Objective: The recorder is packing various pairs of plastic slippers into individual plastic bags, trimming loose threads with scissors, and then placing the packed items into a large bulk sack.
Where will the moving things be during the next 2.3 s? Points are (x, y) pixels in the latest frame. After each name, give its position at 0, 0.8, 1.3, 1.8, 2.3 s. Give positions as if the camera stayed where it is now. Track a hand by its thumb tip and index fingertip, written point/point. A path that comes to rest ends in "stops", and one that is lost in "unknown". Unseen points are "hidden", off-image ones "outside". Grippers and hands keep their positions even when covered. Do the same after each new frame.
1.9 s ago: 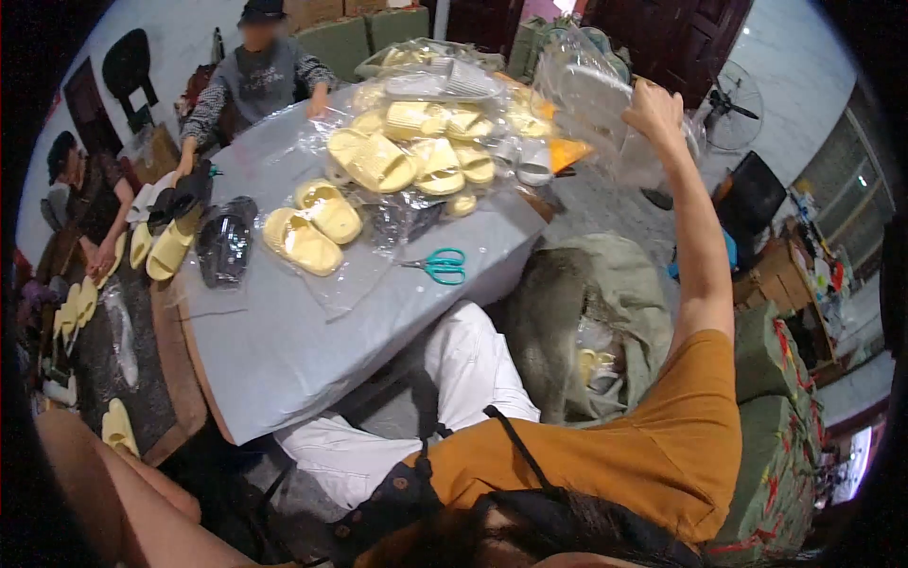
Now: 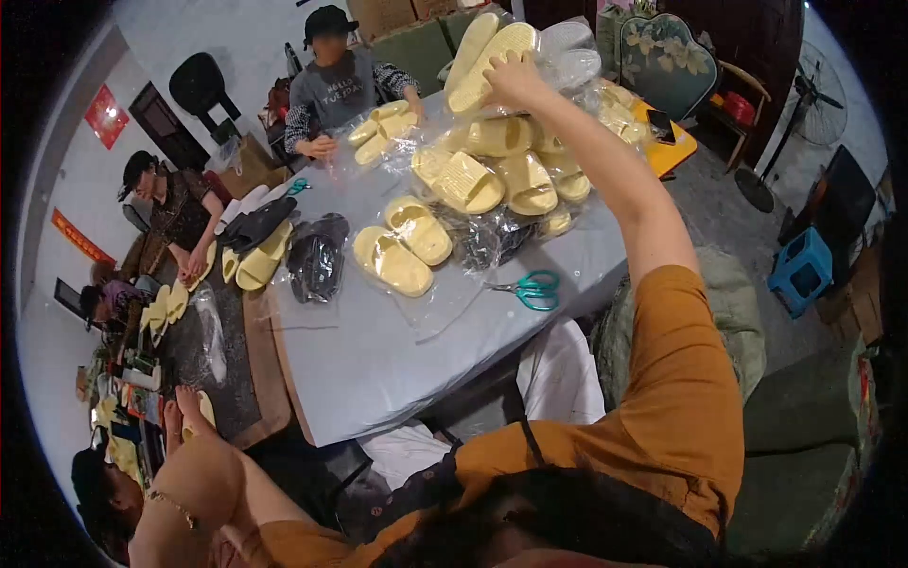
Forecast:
bagged pair of pale grey slippers: (566, 54) (566, 54) (566, 54) (541, 102) (402, 88)
bagged pair of yellow slippers: (485, 62) (462, 89) (402, 147) (428, 144) (428, 144)
left hand: (156, 338)/(150, 302) (389, 340)/(378, 312) (379, 382)/(373, 362) (435, 331)/(431, 307) (394, 235)/(381, 204)
right hand: (488, 104)/(489, 78) (483, 102)/(466, 87) (420, 156)/(408, 152) (574, 94)/(617, 73) (444, 105)/(410, 102)

